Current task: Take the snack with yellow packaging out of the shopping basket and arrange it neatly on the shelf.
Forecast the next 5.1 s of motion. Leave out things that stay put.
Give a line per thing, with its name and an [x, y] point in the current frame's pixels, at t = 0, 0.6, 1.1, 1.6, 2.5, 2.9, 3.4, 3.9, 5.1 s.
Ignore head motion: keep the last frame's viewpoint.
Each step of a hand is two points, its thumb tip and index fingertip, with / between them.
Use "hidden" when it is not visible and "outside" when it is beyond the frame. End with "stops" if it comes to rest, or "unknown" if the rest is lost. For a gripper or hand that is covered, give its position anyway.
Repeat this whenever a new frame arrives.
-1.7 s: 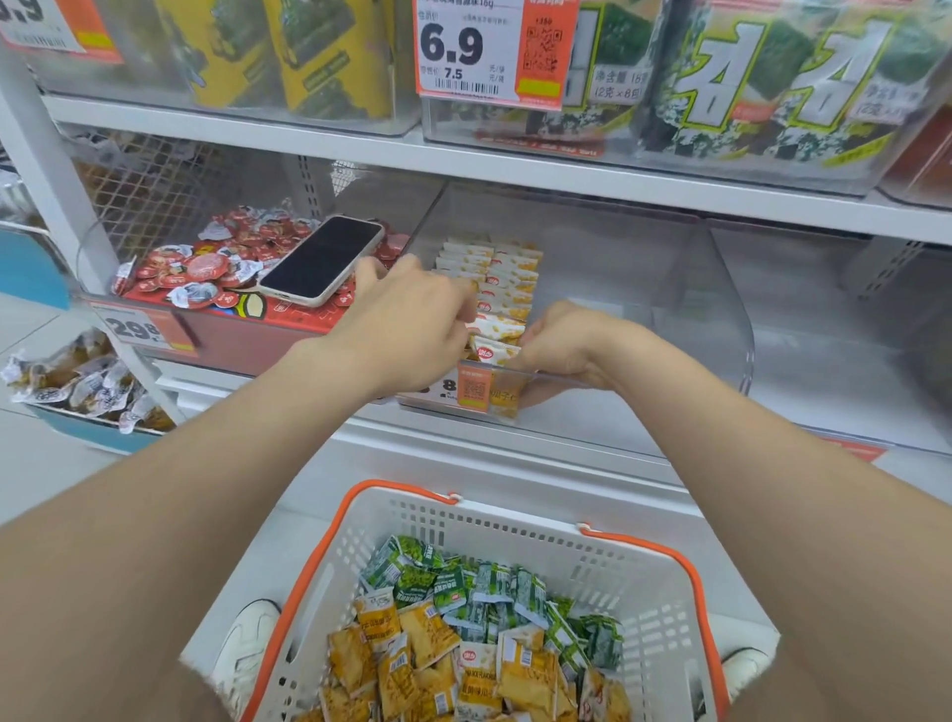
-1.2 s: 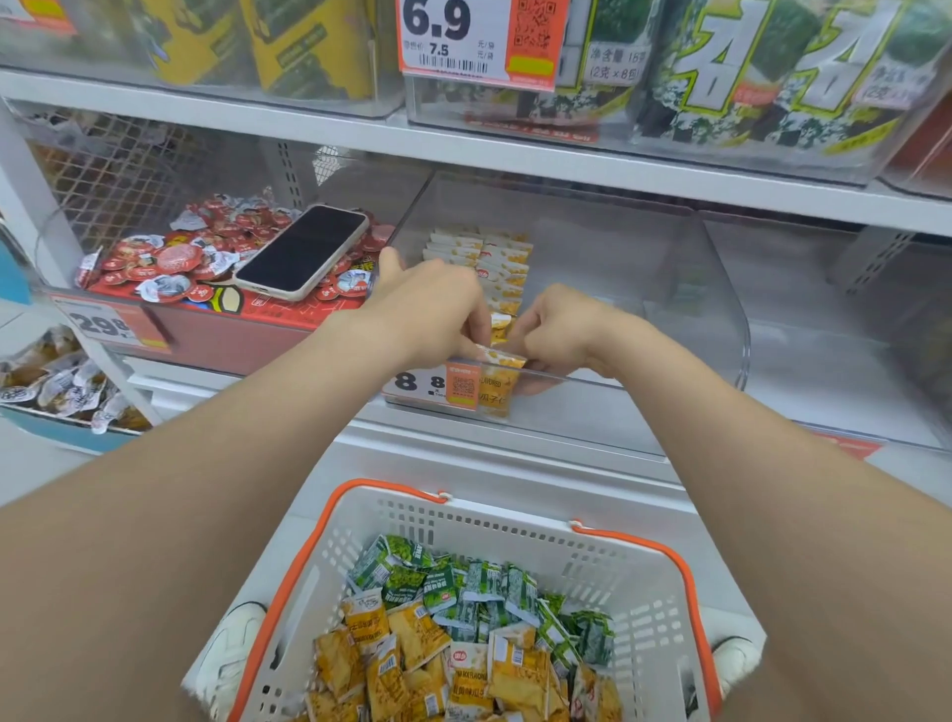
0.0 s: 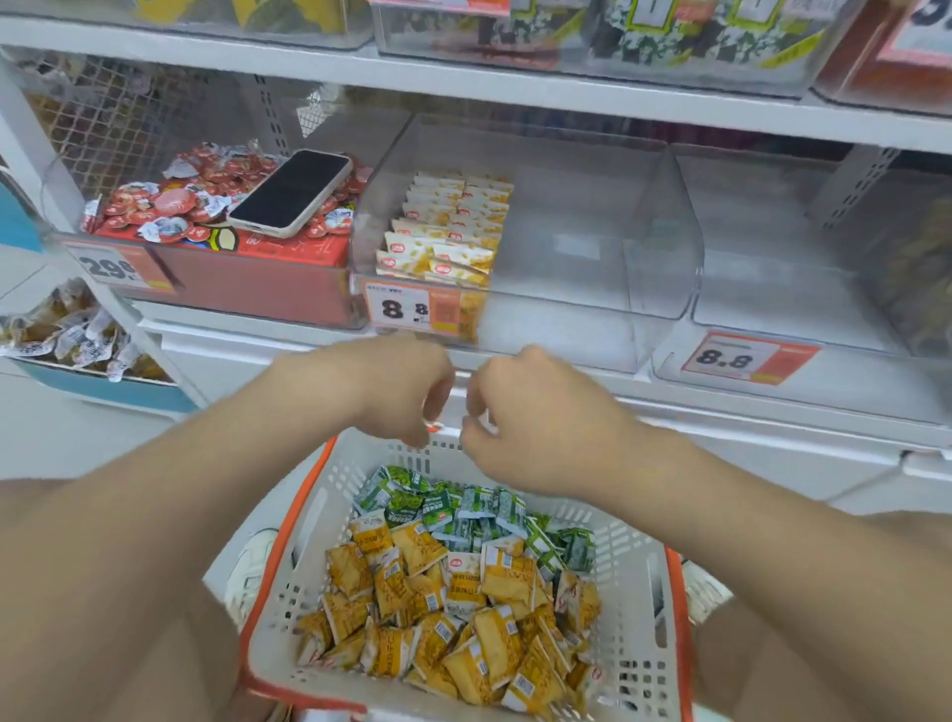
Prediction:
yellow snack packet: hidden hidden hidden [549, 481] [527, 247] [546, 219] [537, 211] [527, 203] [526, 203]

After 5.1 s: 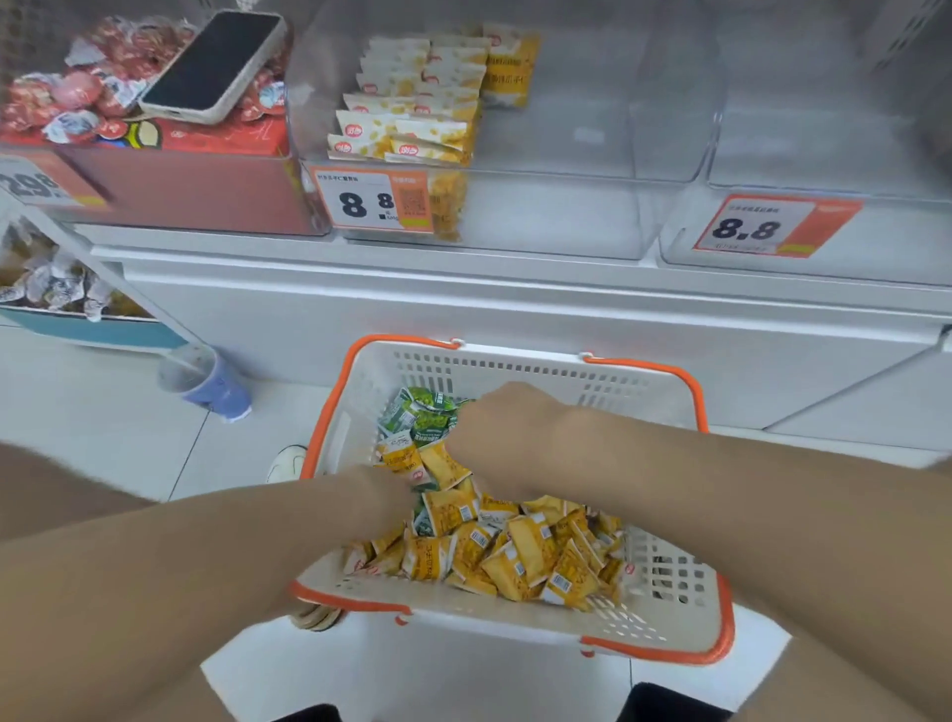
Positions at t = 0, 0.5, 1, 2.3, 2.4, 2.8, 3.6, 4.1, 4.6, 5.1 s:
yellow snack packet: hidden hidden [451, 464] [484, 162] [503, 97] [526, 83] [507, 70] stops

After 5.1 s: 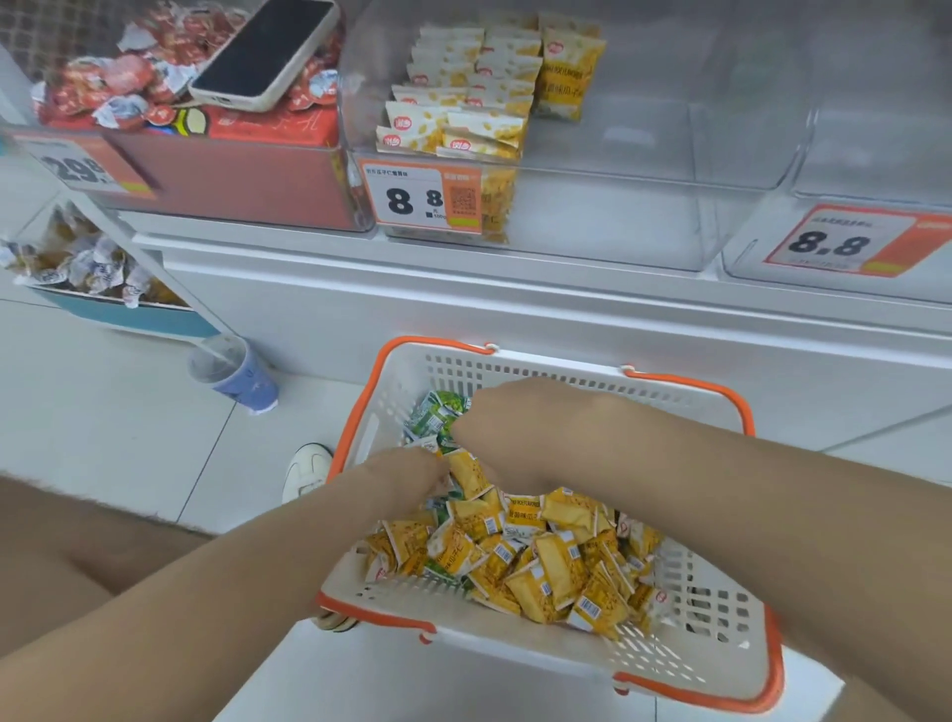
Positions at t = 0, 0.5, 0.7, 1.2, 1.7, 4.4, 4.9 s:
yellow snack packet: hidden [561, 311] [574, 238] [610, 111] [579, 85] [572, 92] [572, 92]
yellow snack packet: [451, 551] [451, 551] [451, 551] [451, 551] [451, 551] [451, 551] [528, 449]
left hand: [411, 489]/[433, 475] [540, 272]/[551, 299] [539, 191]/[547, 241] [524, 98]/[545, 145] [530, 140]/[505, 99] unknown
right hand: [500, 439]/[501, 452] [559, 329]/[629, 309] [555, 280]/[579, 246] [586, 150]/[597, 123] [562, 110]/[589, 101] unknown

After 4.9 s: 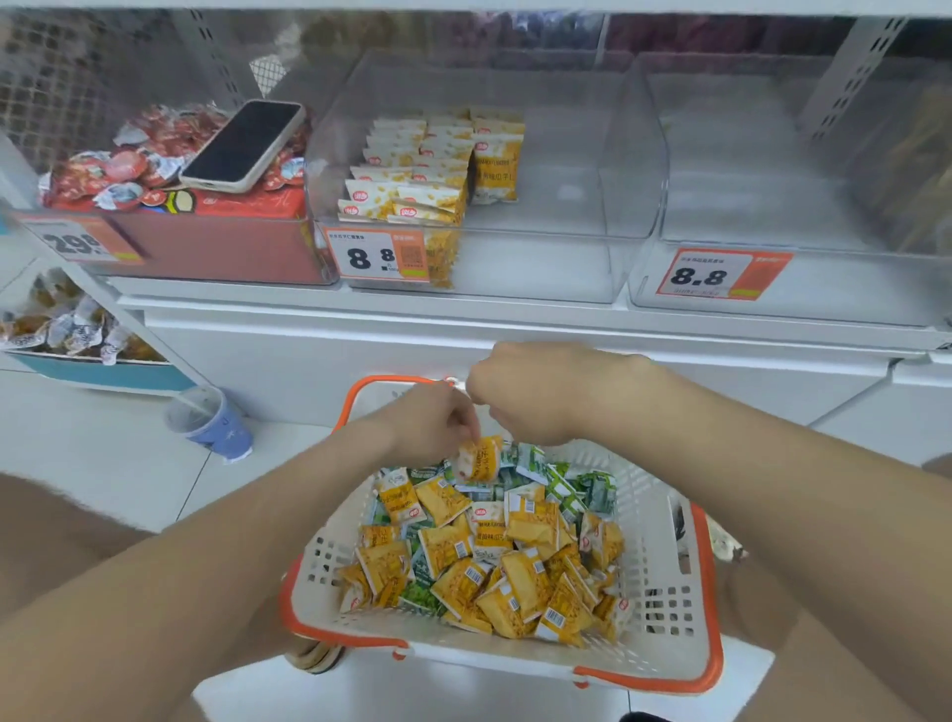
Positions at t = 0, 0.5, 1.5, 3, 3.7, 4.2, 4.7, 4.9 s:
yellow snack packet: [478, 460] [499, 279] [482, 165] [495, 166] stops
left hand: [459, 429]/[471, 445] [465, 230]/[480, 261] [433, 148]/[435, 140] [448, 197]/[420, 186] [441, 474]/[424, 482] unknown
right hand: [503, 403]/[503, 412] [463, 300]/[488, 290] [470, 175]/[482, 181] [504, 172]/[511, 185] [491, 448]/[493, 459] unknown

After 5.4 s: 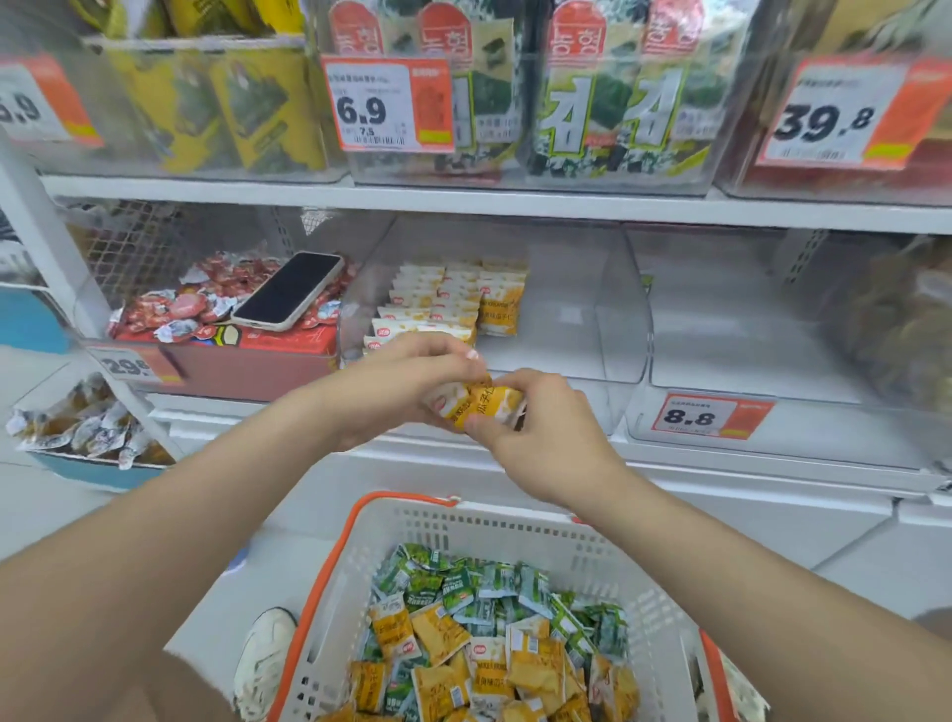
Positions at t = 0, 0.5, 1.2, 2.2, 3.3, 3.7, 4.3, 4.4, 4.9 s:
yellow snack packet: [479, 405] [485, 370] [505, 313] stops
yellow snack packet: [393, 625] [393, 625] [393, 625] [393, 625] [467, 566] [499, 540] [525, 379] [525, 361] [522, 331]
left hand: [491, 374]/[486, 382] [480, 322]/[485, 351] [451, 345]/[447, 336] [462, 380]/[464, 376] unknown
right hand: [467, 414]/[477, 397] [476, 372]/[484, 370] [511, 312]/[527, 288] [509, 308]/[503, 314] unknown

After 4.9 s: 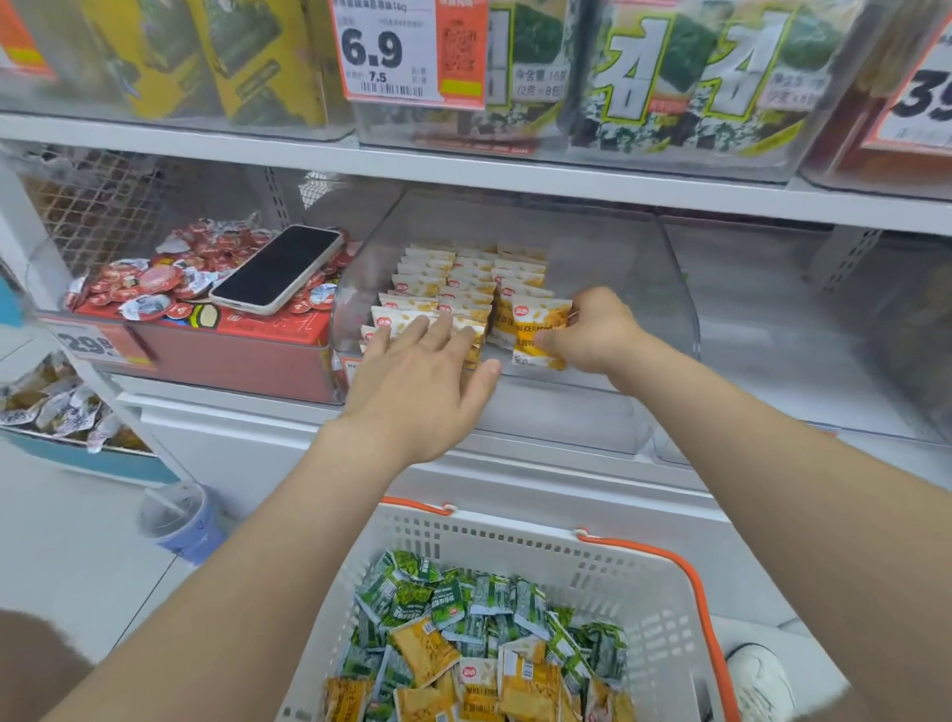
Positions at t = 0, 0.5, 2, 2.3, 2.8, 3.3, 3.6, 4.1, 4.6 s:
yellow snack packet: [540, 330] [511, 324] [513, 323] [513, 323] [513, 323] [513, 323] hidden hidden hidden
yellow snack packet: hidden hidden hidden hidden [439, 634] [486, 395] [503, 367] [466, 326] [514, 321]
right hand: [532, 341]/[550, 337] [508, 324]/[525, 301] unknown

